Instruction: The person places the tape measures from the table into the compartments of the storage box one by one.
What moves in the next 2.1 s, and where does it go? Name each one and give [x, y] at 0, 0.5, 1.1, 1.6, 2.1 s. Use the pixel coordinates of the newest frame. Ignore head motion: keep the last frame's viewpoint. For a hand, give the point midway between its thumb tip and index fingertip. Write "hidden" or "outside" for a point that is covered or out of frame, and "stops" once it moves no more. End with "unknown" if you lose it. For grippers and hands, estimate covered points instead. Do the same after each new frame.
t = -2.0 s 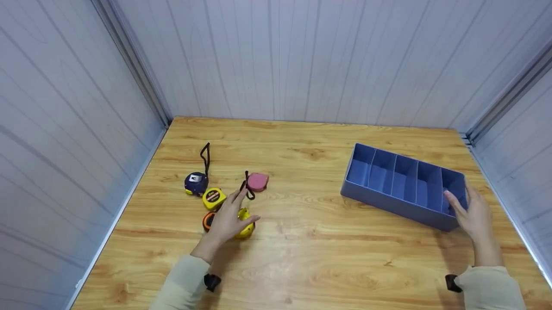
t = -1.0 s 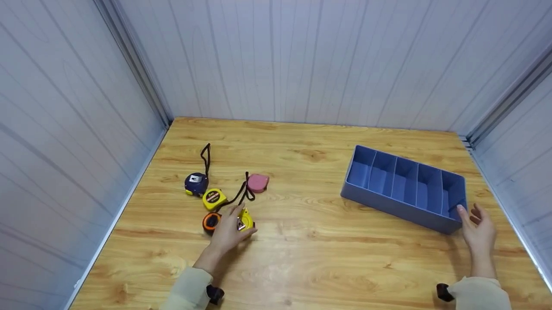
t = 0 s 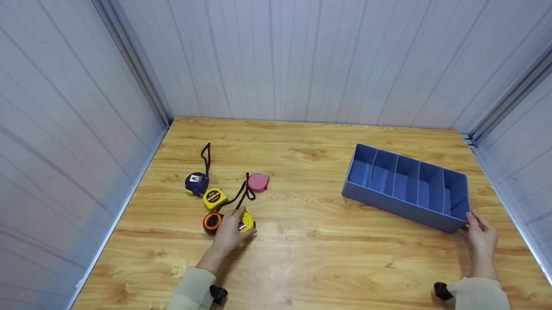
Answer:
blue compartment storage box: [405, 187] [405, 187] [404, 187] [400, 185] [392, 184]
right hand: [466, 208] [464, 210] [462, 211] [457, 211] [448, 207]

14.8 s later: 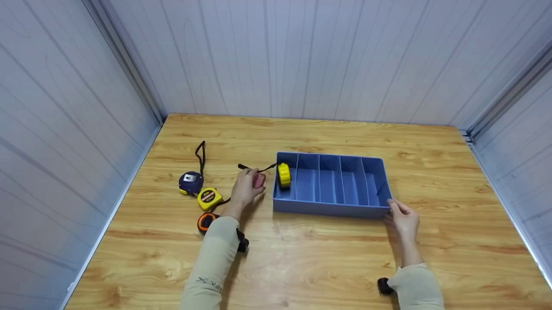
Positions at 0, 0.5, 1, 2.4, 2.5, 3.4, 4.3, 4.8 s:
pink tape measure: [258, 180] [257, 180] [256, 180] [254, 179] [255, 179] [260, 179] [277, 180] [288, 180]
left hand: [259, 176] [256, 177] [255, 177] [251, 176] [252, 176] [258, 176] [276, 177] [286, 178]

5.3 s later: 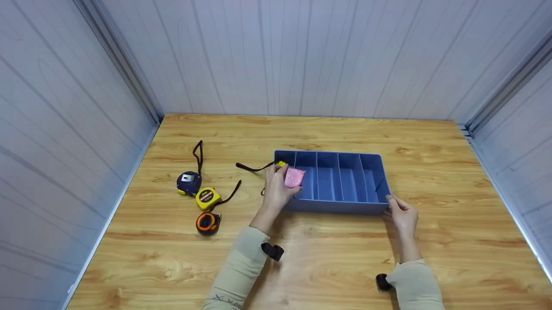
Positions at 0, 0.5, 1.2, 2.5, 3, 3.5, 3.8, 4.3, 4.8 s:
pink tape measure: [294, 177] [299, 177] [307, 179] stops
left hand: [292, 175] [297, 174] [304, 175] [307, 177] [306, 177] [301, 179] [296, 180] [285, 181] [270, 187]

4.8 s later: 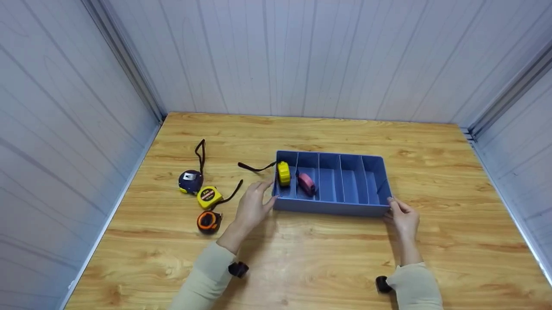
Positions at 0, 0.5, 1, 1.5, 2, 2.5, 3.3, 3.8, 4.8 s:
orange and black tape measure: [209, 221] [209, 221] [209, 221] [209, 221] [212, 221] [212, 221] [213, 221] [213, 218] [224, 206]
left hand: [272, 187] [253, 194] [235, 200] [221, 208] [215, 214] [213, 214] [213, 216] [213, 214] [226, 200]

